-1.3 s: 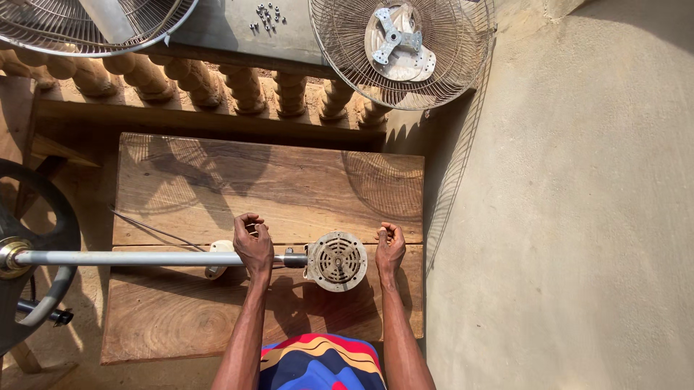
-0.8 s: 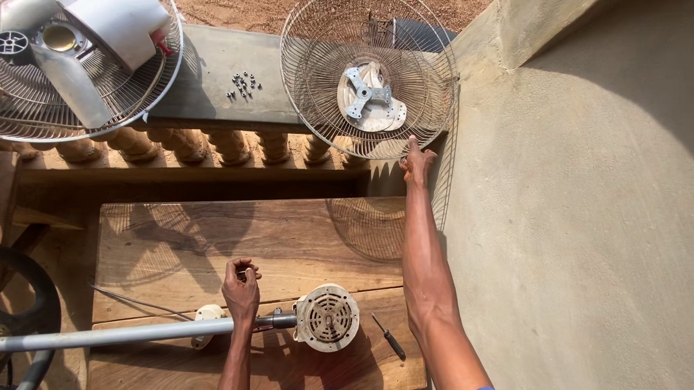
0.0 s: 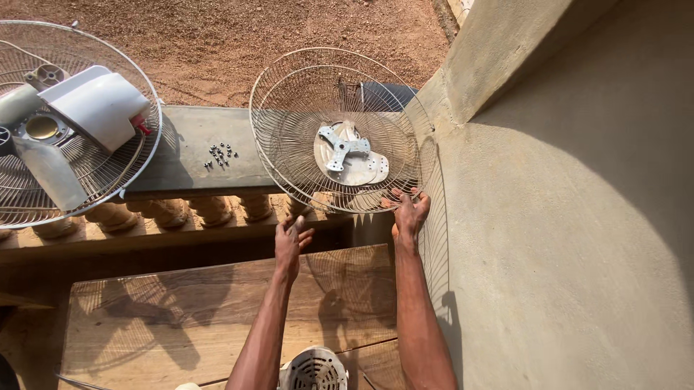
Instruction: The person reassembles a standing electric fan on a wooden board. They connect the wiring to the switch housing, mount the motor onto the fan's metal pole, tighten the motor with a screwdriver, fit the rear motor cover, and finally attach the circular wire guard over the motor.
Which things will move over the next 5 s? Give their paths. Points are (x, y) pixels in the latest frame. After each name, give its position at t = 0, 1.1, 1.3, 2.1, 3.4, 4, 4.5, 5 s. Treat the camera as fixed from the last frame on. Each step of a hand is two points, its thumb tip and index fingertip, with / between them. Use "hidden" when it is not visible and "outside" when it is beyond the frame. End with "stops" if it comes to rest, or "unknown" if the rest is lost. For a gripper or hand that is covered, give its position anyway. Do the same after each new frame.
round wire fan guard with open centre ring: (338, 141) (164, 302) (173, 311) (308, 368) (312, 369) stops
round wire fan guard with white plate and bracket: (344, 135) (339, 138) (336, 140) (347, 285) stops
left hand: (298, 217)/(294, 214) outside outside outside outside stops
right hand: (405, 194)/(415, 189) (378, 182)/(392, 178) (370, 182)/(378, 178) (419, 367)/(419, 344) (414, 371)/(416, 349) (416, 379)/(417, 355) stops

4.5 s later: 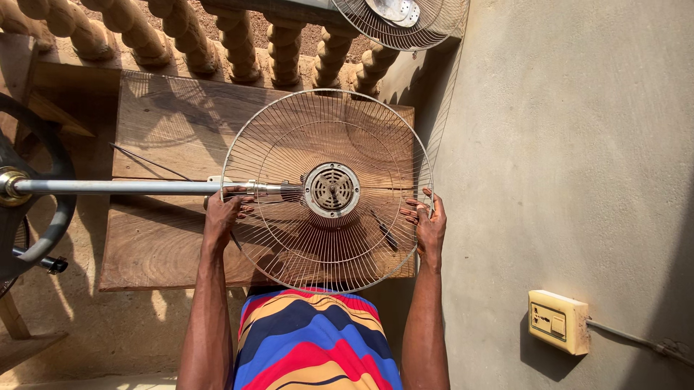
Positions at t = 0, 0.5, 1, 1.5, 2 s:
left hand: (240, 191)/(242, 189) (237, 194)/(242, 187) (237, 190)/(240, 188) (237, 191)/(240, 187) (204, 176)/(190, 173)
right hand: (419, 205)/(424, 189) (418, 204)/(423, 188) (418, 214)/(423, 190) (417, 213)/(422, 190) (432, 186)/(449, 179)

